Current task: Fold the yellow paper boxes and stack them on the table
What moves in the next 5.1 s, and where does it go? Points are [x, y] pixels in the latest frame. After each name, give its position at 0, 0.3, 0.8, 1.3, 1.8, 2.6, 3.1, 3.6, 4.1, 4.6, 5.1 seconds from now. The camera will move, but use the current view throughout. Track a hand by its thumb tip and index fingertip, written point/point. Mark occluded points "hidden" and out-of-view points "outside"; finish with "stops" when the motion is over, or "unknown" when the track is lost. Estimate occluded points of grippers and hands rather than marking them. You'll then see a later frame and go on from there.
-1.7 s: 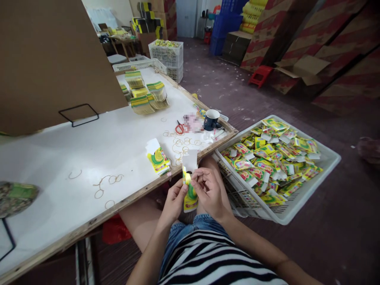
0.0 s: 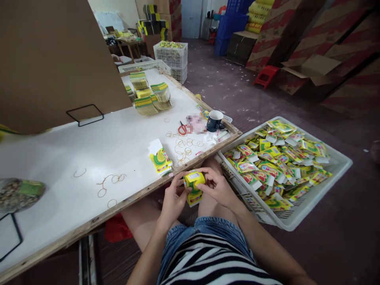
yellow paper box: hidden hidden [160, 157] [157, 160] [194, 167] [194, 181] [203, 194] [201, 190] [199, 190] [206, 190] hidden
left hand: [193, 188]/[189, 174] [193, 190]/[192, 175] [194, 189]/[189, 175] [163, 167]/[147, 160] [184, 182]/[185, 173] [191, 180]/[192, 179] [199, 197]/[194, 179] [198, 191]/[195, 177] [199, 191]/[193, 175] [205, 189]/[201, 173] [158, 169]/[149, 163]
right hand: [199, 183]/[196, 172] [199, 185]/[198, 172] [200, 178]/[194, 173] [244, 161]/[247, 153] [192, 180]/[194, 160] [198, 180]/[196, 180] [205, 181]/[202, 178] [207, 177]/[200, 177] [196, 182]/[197, 172] [205, 179]/[202, 175] [218, 168]/[219, 164]

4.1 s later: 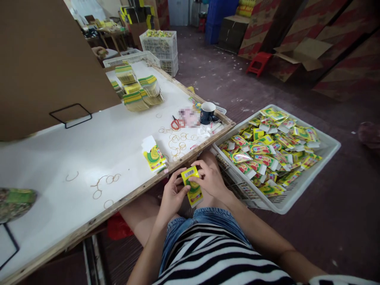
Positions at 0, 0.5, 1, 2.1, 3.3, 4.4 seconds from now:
yellow paper box: hidden [151, 155] [150, 157] [183, 180] [193, 187] hidden
left hand: [192, 186]/[187, 170] [198, 183]/[194, 168] [152, 168]/[142, 162] [183, 179]/[186, 177] [192, 188]/[190, 172] [153, 165]/[143, 161]
right hand: [190, 177]/[191, 167] [198, 173]/[195, 169] [210, 161]/[212, 157] [190, 178]/[189, 175] [194, 181]/[189, 169] [215, 173]/[210, 170]

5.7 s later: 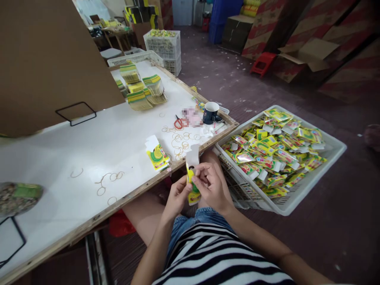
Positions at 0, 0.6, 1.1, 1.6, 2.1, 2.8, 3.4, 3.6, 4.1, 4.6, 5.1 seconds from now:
yellow paper box: [193, 180] [195, 182] [196, 187] [195, 186] [198, 184] hidden hidden hidden hidden hidden hidden
yellow paper box: hidden hidden hidden hidden [157, 154] [156, 155] [187, 168] [196, 175] [187, 183] [195, 187] [196, 193]
left hand: [193, 184]/[198, 178] [194, 188]/[188, 171] [195, 187]/[191, 174] [194, 185]/[191, 171] [197, 185]/[196, 169] [166, 164]/[152, 156] [181, 180]/[184, 175] [193, 188]/[197, 184] [187, 182]/[191, 180] [192, 188]/[188, 172] [194, 195]/[192, 181]
right hand: [194, 178]/[197, 169] [199, 177]/[196, 170] [204, 173]/[198, 172] [196, 179]/[194, 170] [199, 179]/[200, 169] [257, 158]/[257, 154] [191, 178]/[187, 161] [192, 177]/[194, 168] [195, 180]/[194, 173] [200, 180]/[195, 173] [201, 182]/[201, 183]

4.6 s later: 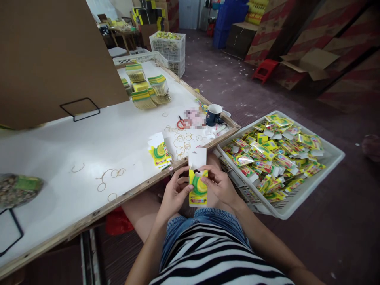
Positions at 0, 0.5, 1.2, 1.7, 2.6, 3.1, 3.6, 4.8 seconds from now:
yellow paper box: hidden hidden hidden [159, 151] [168, 157] [190, 180] [194, 184] [196, 188]
left hand: [194, 186]/[190, 170] [196, 193]/[194, 179] [196, 185]/[196, 171] [201, 183]/[199, 169] [164, 166]/[163, 159] [187, 191]/[188, 190] [193, 187]/[199, 177] [196, 191]/[189, 175]
right hand: [202, 179]/[197, 172] [204, 181]/[202, 182] [200, 178]/[198, 169] [207, 170]/[204, 167] [197, 171]/[193, 163] [191, 176]/[192, 160] [191, 180]/[195, 168] [200, 174]/[197, 179]

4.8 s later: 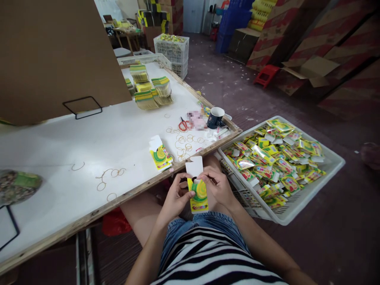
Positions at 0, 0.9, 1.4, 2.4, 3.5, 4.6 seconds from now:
yellow paper box: hidden [160, 154] [158, 153] [197, 183] [202, 192] [223, 175]
left hand: [198, 193]/[191, 177] [199, 188]/[194, 173] [162, 164]/[148, 156] [197, 186]/[202, 185] [201, 194]/[196, 173] [193, 173]/[188, 162]
right hand: [202, 177]/[199, 182] [199, 178]/[196, 172] [246, 161]/[250, 155] [199, 179]/[201, 170] [207, 175]/[203, 167] [226, 167]/[221, 164]

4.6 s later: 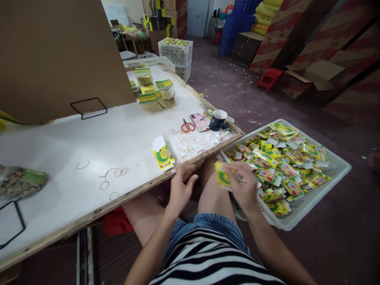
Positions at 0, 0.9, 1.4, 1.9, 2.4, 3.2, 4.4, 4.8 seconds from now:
yellow paper box: [162, 154] [207, 174] [206, 190] [203, 181] [211, 195] [208, 187] hidden hidden
yellow paper box: hidden hidden hidden hidden hidden [165, 153] [187, 161] [207, 182]
left hand: [195, 174]/[189, 163] [201, 191]/[204, 184] [203, 191]/[199, 178] [200, 181]/[195, 174] [205, 193]/[202, 181] [206, 187]/[204, 171] [178, 172]/[178, 167] [203, 190]/[210, 185]
right hand: [227, 168]/[222, 165] [203, 176]/[205, 166] [202, 180]/[203, 171] [207, 176]/[207, 180] [213, 178]/[210, 184] [210, 181]/[209, 171] [206, 174]/[204, 162] [202, 180]/[206, 173]

